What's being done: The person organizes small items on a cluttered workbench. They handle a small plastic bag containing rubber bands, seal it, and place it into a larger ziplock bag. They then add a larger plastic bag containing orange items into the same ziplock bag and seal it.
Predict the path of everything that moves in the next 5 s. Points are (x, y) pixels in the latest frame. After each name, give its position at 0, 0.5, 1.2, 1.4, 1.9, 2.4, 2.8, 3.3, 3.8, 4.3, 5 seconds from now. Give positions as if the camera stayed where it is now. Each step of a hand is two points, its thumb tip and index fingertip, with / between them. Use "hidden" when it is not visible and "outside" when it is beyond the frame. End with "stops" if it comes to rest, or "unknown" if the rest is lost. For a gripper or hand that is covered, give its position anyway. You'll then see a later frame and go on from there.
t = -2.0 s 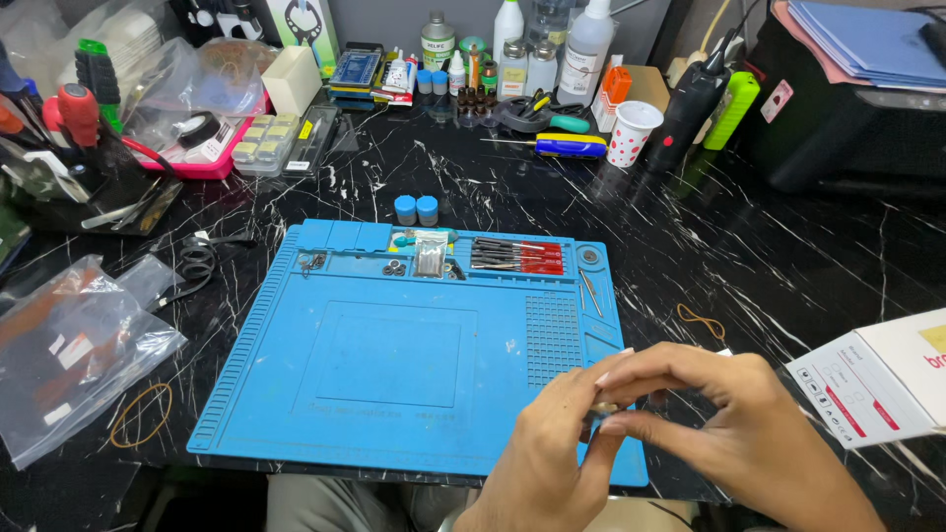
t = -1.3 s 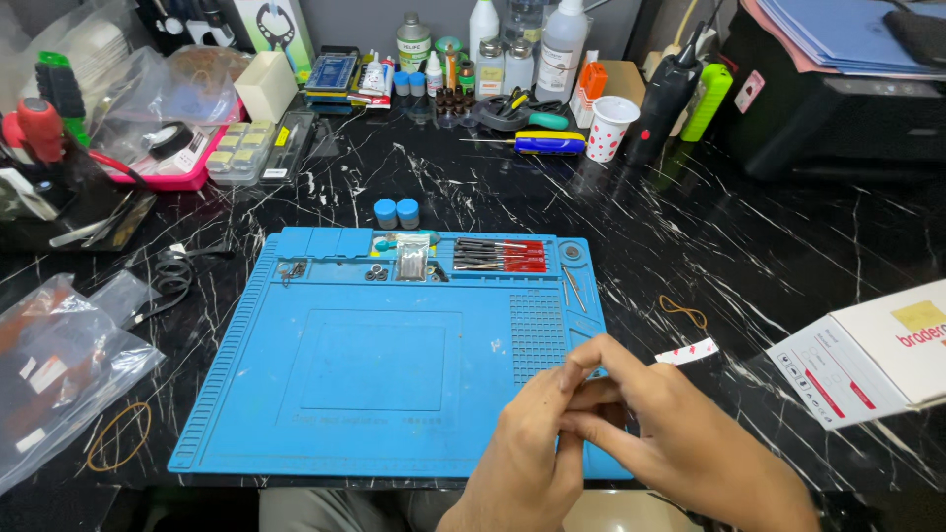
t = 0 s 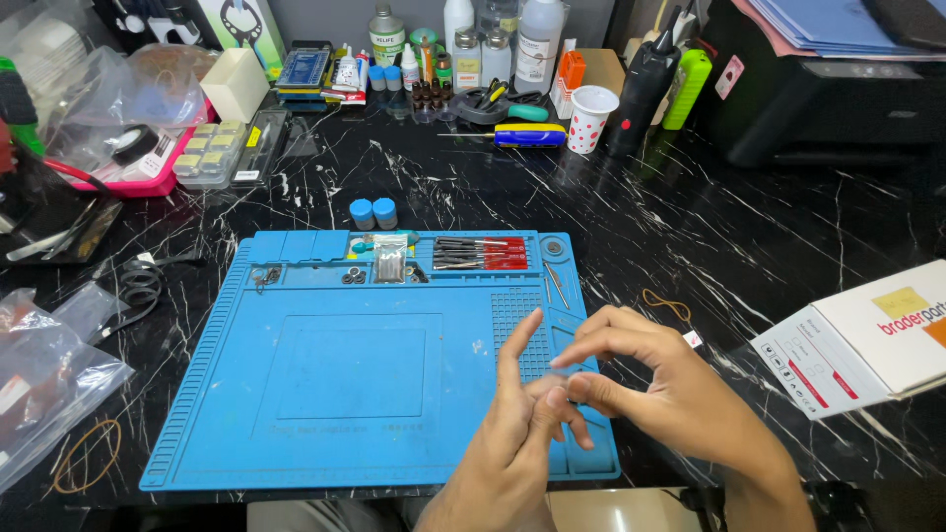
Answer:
small clear plastic bag of parts: (547, 389) (551, 365) (549, 359) (549, 354) (523, 364) (516, 369) (510, 364) (511, 410) (512, 394) (510, 388) (486, 378)
white adhesive strip with red print: (690, 340) (690, 340) (690, 340) (690, 340) (690, 340) (690, 340) (690, 340) (690, 340) (690, 340) (662, 346) (559, 374)
left hand: (557, 386)/(538, 316) (557, 374)/(548, 350) (542, 374)/(561, 357) (542, 369)/(560, 358) (531, 364)/(524, 382) (533, 381)/(520, 384) (526, 363)/(512, 341) (513, 358)/(515, 361) (497, 347)/(504, 351) (499, 339)/(506, 328) (474, 349)/(494, 342)
right hand: (568, 381)/(551, 373) (579, 337)/(586, 354) (564, 341)/(570, 354) (560, 341)/(568, 345) (526, 361)/(524, 373) (521, 360)/(521, 371) (523, 352)/(530, 362) (527, 366)/(529, 364) (529, 349)/(525, 344) (670, 363)/(651, 337) (556, 355)/(563, 355)

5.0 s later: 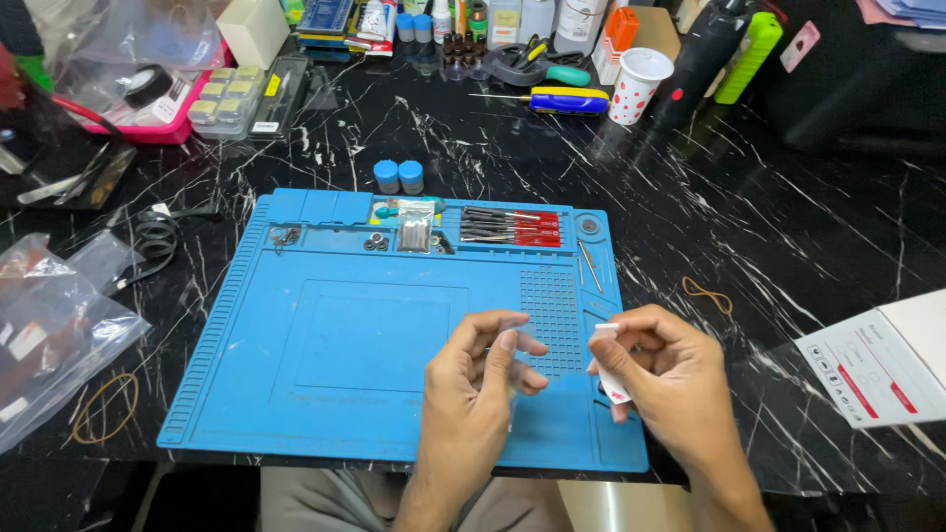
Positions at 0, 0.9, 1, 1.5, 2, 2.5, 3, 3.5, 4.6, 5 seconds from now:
small clear plastic bag of parts: (517, 362) (481, 374) (483, 370) (477, 377) (473, 359) (471, 355) (481, 363) hidden hidden hidden
white adhesive strip with red print: (610, 369) (525, 358) (523, 347) (525, 352) (520, 334) (519, 339) (528, 345) (555, 341) (541, 377) (534, 373)
left hand: (507, 331)/(528, 324) (512, 344)/(534, 334) (530, 352)/(537, 336) (521, 356)/(530, 352) (525, 343)/(528, 333) (531, 341)/(533, 323) (529, 346)/(530, 342) (480, 342)/(525, 303) (547, 384)/(540, 358) (542, 382)/(536, 365)
right hand: (592, 342)/(598, 341) (540, 349)/(532, 337) (539, 353)/(533, 341) (539, 363)/(537, 353) (541, 357)/(533, 342) (545, 366)/(530, 342) (535, 358)/(532, 343) (567, 343)/(572, 326) (562, 375)/(554, 373) (566, 381)/(547, 370)

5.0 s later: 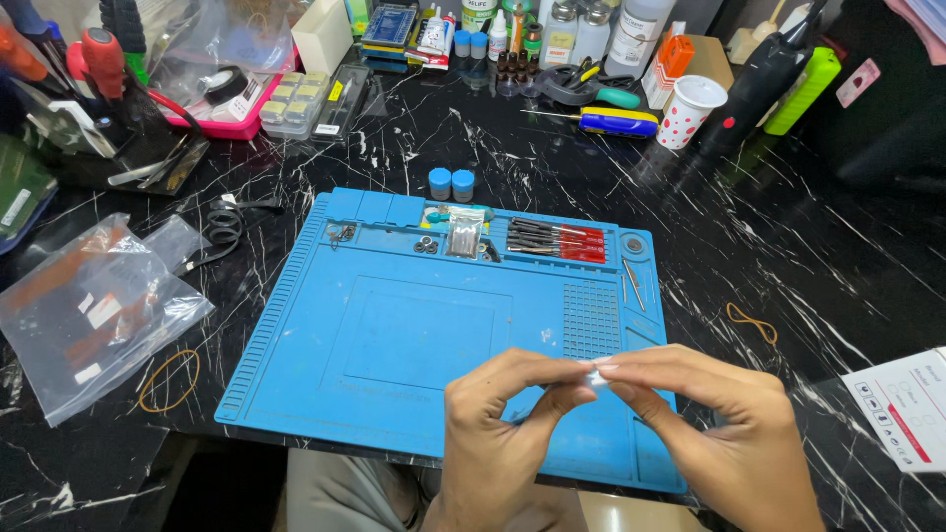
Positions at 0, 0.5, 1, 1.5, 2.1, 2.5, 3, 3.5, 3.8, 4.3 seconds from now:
small clear plastic bag of parts: hidden hidden (531, 386) (531, 388) (574, 363) (580, 361) (585, 360) (578, 365) (571, 374) (603, 391)
left hand: (594, 387)/(590, 369) (586, 372)/(590, 357) (578, 365)/(581, 357) (589, 370)/(590, 378) (571, 350)/(582, 350) (576, 359)/(573, 368) (583, 370)/(584, 372) (579, 366)/(582, 363) (549, 360)/(588, 356) (593, 365)/(620, 351)
right hand: (617, 388)/(599, 376) (596, 367)/(604, 355) (580, 391)/(570, 371) (581, 397)/(585, 386) (588, 379)/(592, 373) (597, 369)/(591, 368) (598, 362)/(594, 364) (599, 363)/(594, 363) (617, 353)/(622, 349) (746, 337)/(755, 299)

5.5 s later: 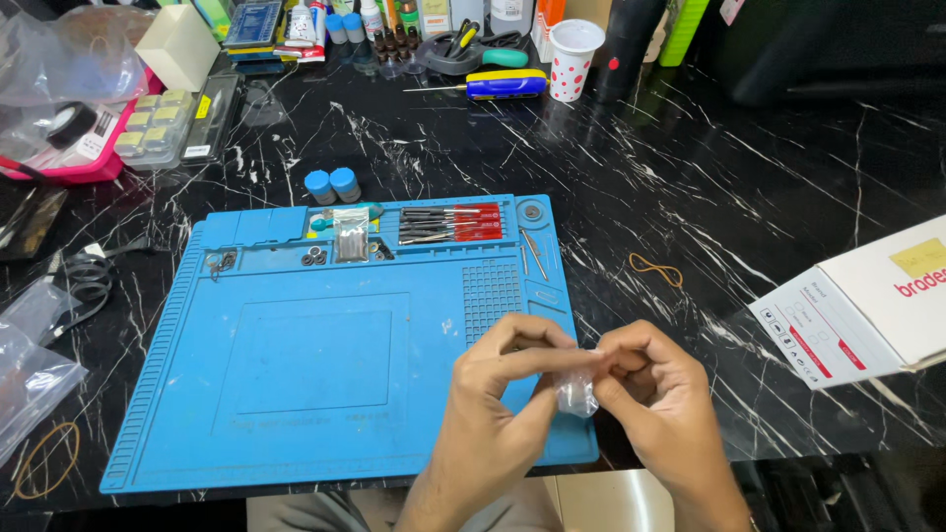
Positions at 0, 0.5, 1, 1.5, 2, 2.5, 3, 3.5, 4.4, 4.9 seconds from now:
small clear plastic bag of parts: (576, 392) (640, 355) (660, 346) hidden hidden hidden hidden hidden hidden hidden
tan rubber band: (655, 269) (655, 269) (648, 281) (492, 322) (249, 335) (177, 347) (166, 401) (243, 281) (188, 91) (151, 56)
tan rubber band: (47, 460) (47, 460) (47, 460) (47, 460) (47, 460) (47, 460) (49, 450) (106, 299) (182, 93) (147, 56)
ziplock bag of rubber bands: (86, 56) (86, 56) (86, 56) (86, 56) (86, 56) (86, 56) (86, 56) (86, 56) (98, 52) (82, 7)
left hand: (550, 386)/(600, 358) (628, 336)/(643, 321) (612, 349)/(635, 349) (472, 328)/(477, 320) (172, 390)/(208, 367) (142, 396)/(170, 392) (76, 463)/(82, 454) (189, 349)/(194, 337) (131, 113)/(120, 97) (3, 1)/outside
right hand: (590, 371)/(596, 367) (662, 326)/(655, 306) (660, 286)/(659, 285) (506, 330)/(498, 322) (294, 320)/(301, 329) (214, 319)/(212, 340) (173, 401)/(175, 405) (218, 302)/(216, 309) (182, 74)/(177, 90) (180, 55)/(170, 54)

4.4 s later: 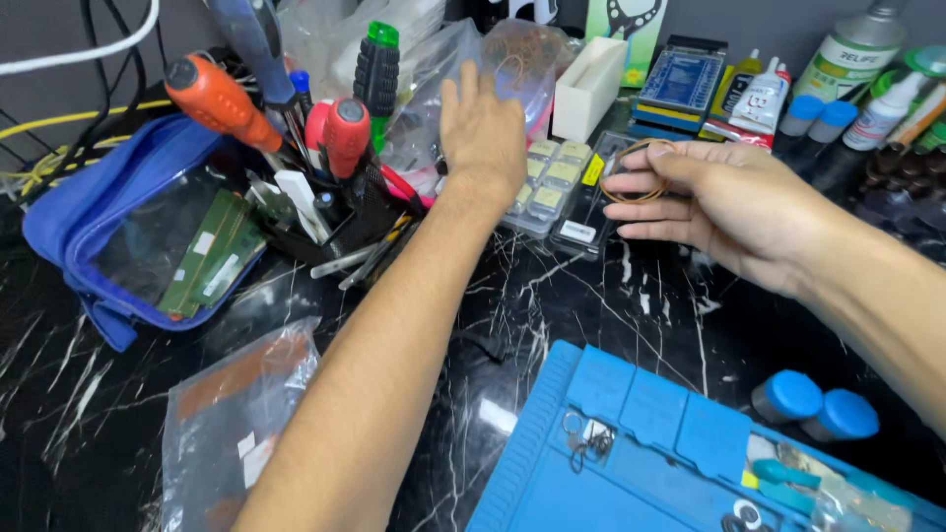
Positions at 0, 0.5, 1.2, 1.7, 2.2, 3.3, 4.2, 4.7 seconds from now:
tan rubber band: (636, 171) (618, 114) (855, 157) hidden hidden hidden hidden hidden
tan rubber band: (636, 176) (621, 116) (866, 176) hidden hidden hidden hidden hidden
ziplock bag of rubber bands: (510, 74) (519, 23) (693, 165) hidden hidden hidden hidden hidden
left hand: (510, 150)/(506, 128) (469, 6)/outside (618, 43)/(645, 26) unknown
right hand: (652, 152)/(624, 166) (654, 123)/(655, 123) outside/(775, 111) outside unknown

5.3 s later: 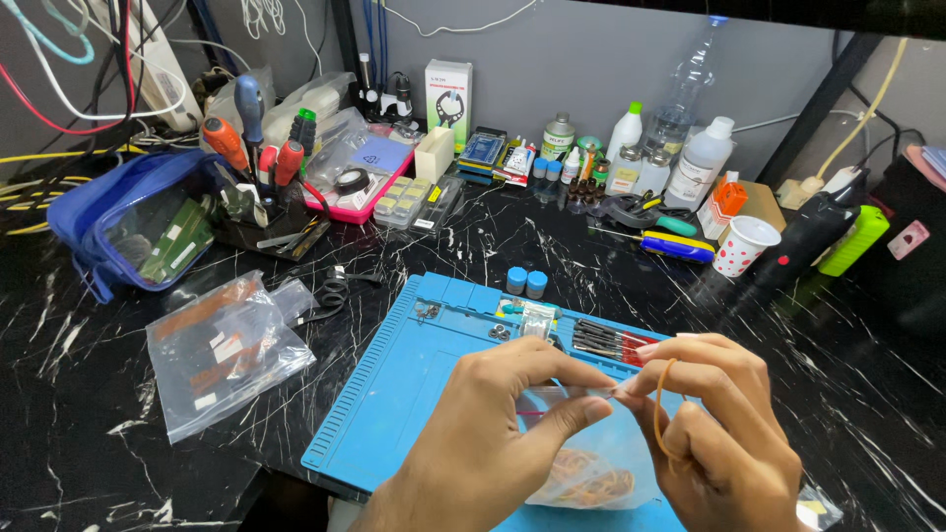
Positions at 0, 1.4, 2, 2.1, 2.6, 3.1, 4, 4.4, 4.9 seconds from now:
tan rubber band: (661, 406) (634, 404) (628, 457) (630, 463) (720, 409) (601, 423) hidden hidden hidden
tan rubber band: (662, 411) (636, 409) (630, 462) (632, 467) (723, 415) (603, 429) hidden hidden hidden
ziplock bag of rubber bands: (591, 448) (614, 434) (564, 376) (560, 373) (580, 393) (595, 427) (573, 442) (576, 434) (580, 411)
left hand: (607, 401)/(617, 392) (608, 369)/(590, 396) (548, 283)/(538, 301) (541, 284)/(530, 306) (489, 356)/(544, 350) (560, 404)/(606, 365) (531, 368)/(597, 347) (531, 354)/(602, 365) (559, 326)/(592, 331)
right hand: (627, 388)/(688, 461) (649, 409)/(677, 456) (669, 461)/(636, 475) (677, 459)/(647, 482) (720, 444)/(784, 472) (631, 449)/(663, 453) (638, 435)/(565, 400) (624, 413)/(592, 415) (691, 445)/(622, 324)

